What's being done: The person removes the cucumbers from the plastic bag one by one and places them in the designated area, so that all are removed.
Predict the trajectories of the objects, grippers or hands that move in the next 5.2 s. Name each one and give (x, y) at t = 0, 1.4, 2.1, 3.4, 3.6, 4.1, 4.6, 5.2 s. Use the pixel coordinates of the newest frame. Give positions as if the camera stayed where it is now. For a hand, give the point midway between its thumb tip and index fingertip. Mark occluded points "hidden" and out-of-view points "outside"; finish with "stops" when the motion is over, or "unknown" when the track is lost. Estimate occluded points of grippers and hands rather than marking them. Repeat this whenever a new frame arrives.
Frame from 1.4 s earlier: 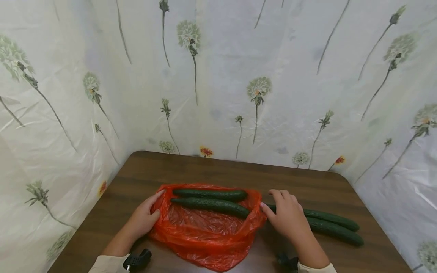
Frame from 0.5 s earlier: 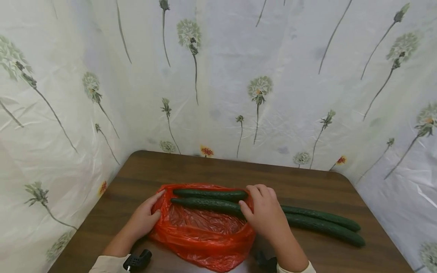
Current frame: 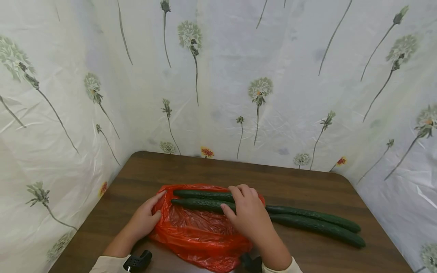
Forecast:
right hand: (233, 195) (211, 196) (210, 203) (214, 210) (214, 211) (214, 211) (213, 207) (211, 203)

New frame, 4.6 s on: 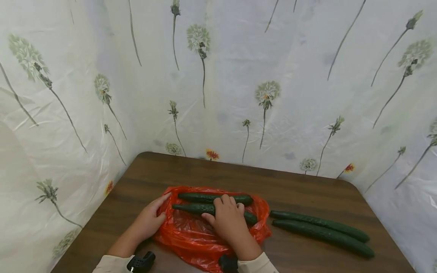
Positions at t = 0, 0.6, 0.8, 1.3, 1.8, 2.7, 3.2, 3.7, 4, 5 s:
long green cucumber: (216, 209) (214, 206) (214, 204) (219, 200) (223, 195) (248, 199) (268, 207) (278, 218) (288, 223) (308, 232)
right hand: (217, 210) (216, 206) (216, 204) (221, 200) (225, 193) (248, 198) (267, 204) (275, 215) (281, 220) (300, 228)

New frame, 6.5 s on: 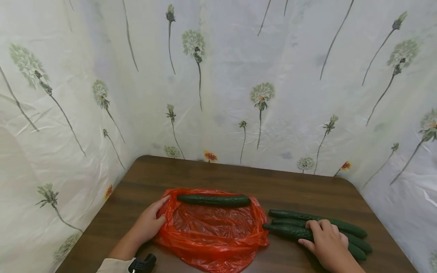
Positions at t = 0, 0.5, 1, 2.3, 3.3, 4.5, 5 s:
long green cucumber: (315, 236) (316, 239) (324, 242) stops
right hand: (306, 232) (308, 234) (317, 237) (302, 226) (259, 200) (220, 196) (218, 197)

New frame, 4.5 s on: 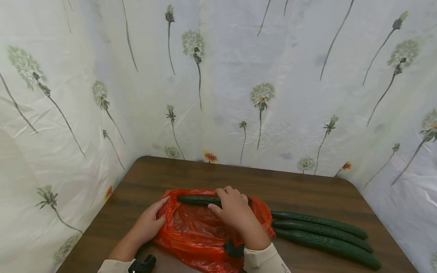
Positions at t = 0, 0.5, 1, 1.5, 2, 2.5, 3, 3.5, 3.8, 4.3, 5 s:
straight green cucumber: (214, 201) (215, 200) (215, 200) (215, 200) (216, 202) (217, 202) (216, 201) (214, 199) (214, 197) (214, 195) (231, 201)
right hand: (220, 196) (218, 198) (219, 196) (220, 199) (222, 200) (223, 200) (222, 199) (220, 198) (221, 198) (222, 195) (237, 201)

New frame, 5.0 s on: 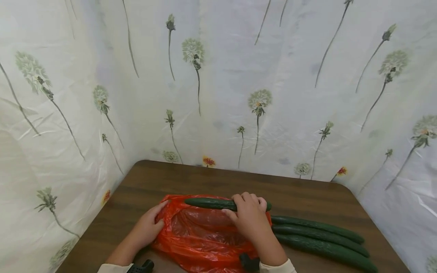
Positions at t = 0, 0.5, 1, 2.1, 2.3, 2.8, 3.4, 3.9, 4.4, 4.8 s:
straight green cucumber: (229, 205) (243, 209) (255, 213) (284, 229) (291, 231) (297, 237) (307, 243) (311, 248) (320, 255) (324, 260)
right hand: (235, 204) (247, 207) (262, 212) (287, 227) (292, 229) (297, 236) (306, 241) (312, 245) (321, 252) (329, 256)

